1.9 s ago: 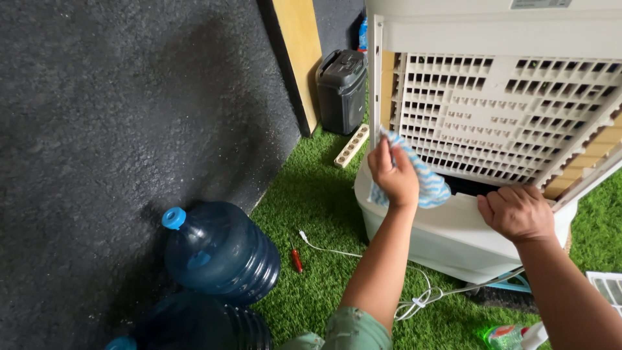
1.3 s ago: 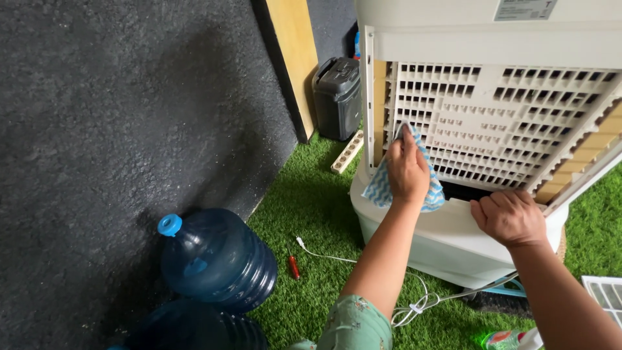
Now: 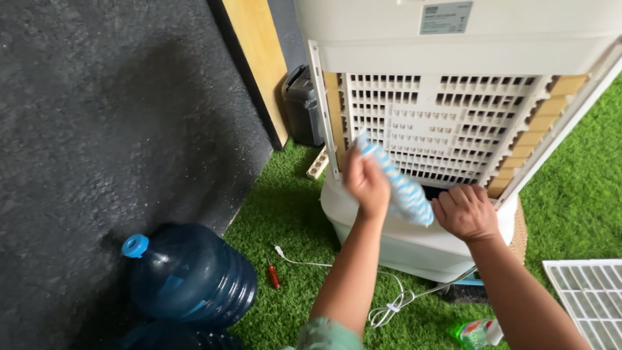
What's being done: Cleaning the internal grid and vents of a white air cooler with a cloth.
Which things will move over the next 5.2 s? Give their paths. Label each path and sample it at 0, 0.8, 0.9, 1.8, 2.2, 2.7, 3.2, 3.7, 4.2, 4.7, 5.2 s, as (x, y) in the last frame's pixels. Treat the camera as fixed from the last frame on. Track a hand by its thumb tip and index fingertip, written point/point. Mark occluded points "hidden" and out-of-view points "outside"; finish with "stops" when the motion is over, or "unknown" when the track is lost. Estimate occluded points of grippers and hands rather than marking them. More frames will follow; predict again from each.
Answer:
blue and white zigzag cloth: (398, 183) (392, 226) (392, 227) (353, 206) (354, 207) (411, 215) (399, 204) (393, 210) (398, 209) (359, 212) (385, 212)
left hand: (368, 153)/(365, 139) (377, 209)/(375, 192) (375, 210)/(373, 195) (383, 178)/(373, 167) (394, 181)/(370, 172) (472, 199)/(451, 186) (480, 212)/(467, 191) (464, 199)/(447, 198) (458, 214)/(463, 207) (379, 187)/(377, 182) (461, 200)/(433, 194)
right hand: (434, 200)/(446, 205) (452, 205)/(465, 189) (462, 207)/(479, 191) (495, 189)/(504, 195) (491, 190)/(500, 194) (489, 190)/(505, 194) stops

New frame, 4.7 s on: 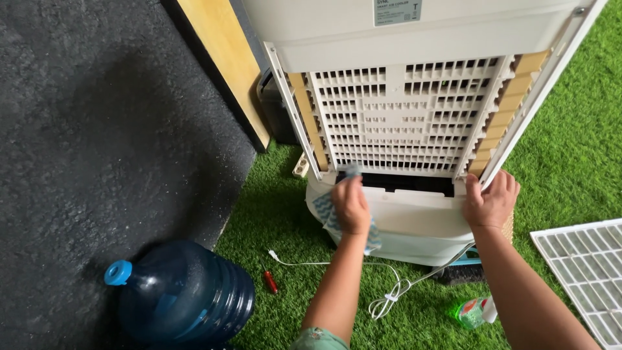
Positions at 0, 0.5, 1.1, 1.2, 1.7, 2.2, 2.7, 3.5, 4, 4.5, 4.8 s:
blue and white zigzag cloth: (340, 209) (367, 206) (367, 205) (367, 204) (365, 202) (365, 205) (367, 206) (365, 210) (358, 204) (344, 236) (340, 230)
left hand: (358, 182)/(355, 177) (440, 187)/(413, 183) (444, 192)/(434, 179) (443, 191)/(434, 177) (445, 193)/(425, 179) (431, 192)/(424, 185) (434, 193)/(424, 191) (429, 195)/(423, 195) (416, 200)/(413, 180) (328, 201)/(311, 191) (316, 195)/(306, 186)
right hand: (470, 175)/(485, 176) (471, 175)/(485, 174) (471, 174)/(485, 170) (471, 173)/(484, 171) (471, 179)/(504, 167) (433, 212)/(431, 191) (441, 209)/(438, 195) (433, 203)/(433, 195) (440, 211)/(433, 193) (428, 201)/(427, 195) (422, 207)/(419, 179)

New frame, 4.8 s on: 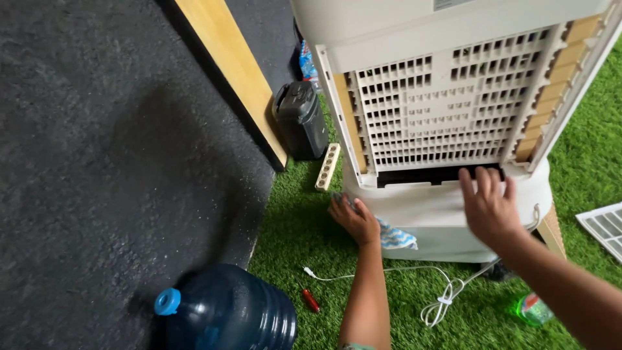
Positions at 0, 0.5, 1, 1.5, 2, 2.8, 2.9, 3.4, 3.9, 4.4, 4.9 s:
blue and white zigzag cloth: (387, 232) (387, 217) (360, 212) (396, 213) (358, 220) (350, 219) (336, 222) (388, 227) (438, 230) (417, 220) (383, 201)
left hand: (356, 199)/(344, 192) (429, 213)/(411, 189) (393, 202)/(371, 184) (459, 206)/(449, 179) (384, 203)/(370, 189) (374, 182)/(360, 172) (368, 184)/(356, 175) (376, 179)/(371, 180) (410, 192)/(422, 192) (338, 182)/(330, 178) (351, 179)/(342, 178)
right hand: (475, 197)/(468, 168) (439, 224)/(441, 187) (463, 216)/(467, 184) (459, 205)/(464, 176) (456, 204)/(466, 177) (458, 204)/(467, 173) (460, 204)/(468, 173) (464, 203)/(472, 173) (436, 206)/(434, 166) (424, 170)/(418, 178) (350, 170)/(343, 143)

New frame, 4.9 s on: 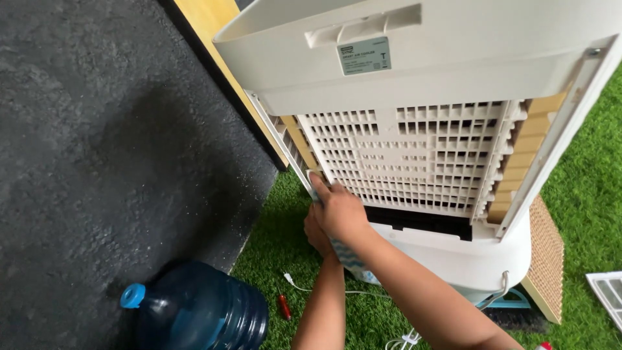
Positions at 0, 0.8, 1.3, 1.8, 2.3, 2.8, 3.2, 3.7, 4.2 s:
blue and white zigzag cloth: (342, 238) (344, 237) (336, 233) (335, 223) (324, 194) (322, 200) (321, 201) (309, 212) (309, 222)
left hand: (327, 206)/(321, 201) (328, 209)/(315, 202) (333, 203)/(325, 203) (333, 204)/(322, 203) (327, 209)/(320, 202) (333, 211)/(320, 208) (338, 211)/(323, 208) (345, 208)/(326, 202) (350, 203)/(336, 193)
right hand: (314, 203)/(311, 174) (321, 204)/(313, 184) (318, 195)/(309, 178) (321, 183)/(315, 168) (296, 147)/(287, 126) (302, 147)/(294, 137) (300, 151)/(289, 134) (300, 168)/(294, 141) (308, 176)/(310, 165)

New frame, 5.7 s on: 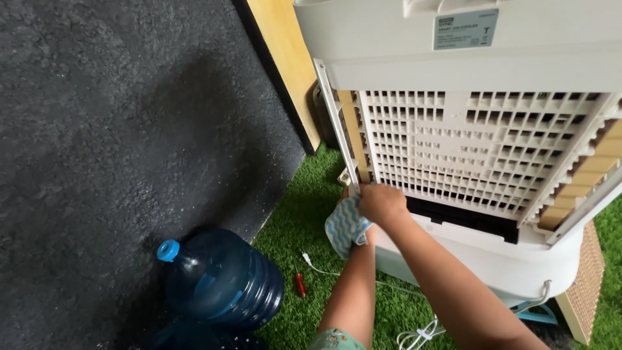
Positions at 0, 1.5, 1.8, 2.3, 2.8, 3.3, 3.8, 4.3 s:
blue and white zigzag cloth: (348, 224) (349, 222) (352, 222) (348, 228) (352, 233) (415, 202) (382, 194) (434, 219)
left hand: (371, 189)/(365, 186) (369, 187)/(371, 184) (368, 187)/(368, 184) (369, 190)/(365, 190) (364, 194)/(365, 191) (365, 201)/(354, 192) (354, 197)/(348, 188) (354, 199)/(347, 190)
right hand: (368, 197)/(362, 194) (374, 215)/(369, 204) (375, 213)/(373, 200) (356, 193)/(364, 182) (361, 207)/(362, 179) (427, 191)/(437, 188) (372, 190)/(374, 192) (466, 222)/(458, 213)

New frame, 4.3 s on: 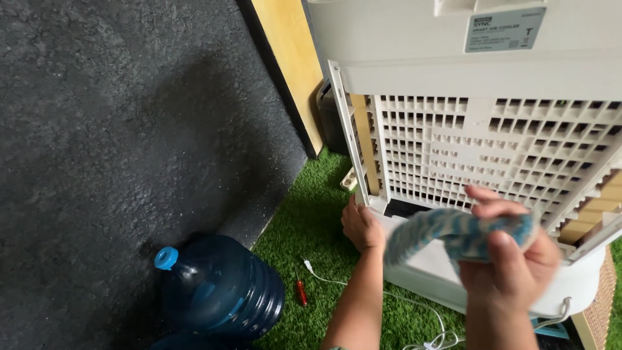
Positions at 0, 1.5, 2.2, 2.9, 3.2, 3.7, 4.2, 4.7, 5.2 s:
blue and white zigzag cloth: (461, 233) (397, 249) (404, 253) (409, 253) (397, 207) (378, 180) (378, 224) (369, 243) (364, 233)
left hand: (360, 205)/(352, 195) (362, 207)/(354, 196) (363, 206)/(355, 195) (365, 205)/(357, 196) (365, 202)/(356, 193) (367, 198)/(358, 187) (366, 192)/(358, 185) (369, 193)/(360, 193) (372, 199)/(358, 192)
right hand: (497, 238)/(487, 228) (362, 210)/(370, 204) (379, 216)/(367, 188) (399, 213)/(373, 191) (389, 180)/(385, 130) (364, 134)/(360, 111) (403, 192)/(397, 162) (385, 222)/(382, 204) (375, 202)/(374, 182)

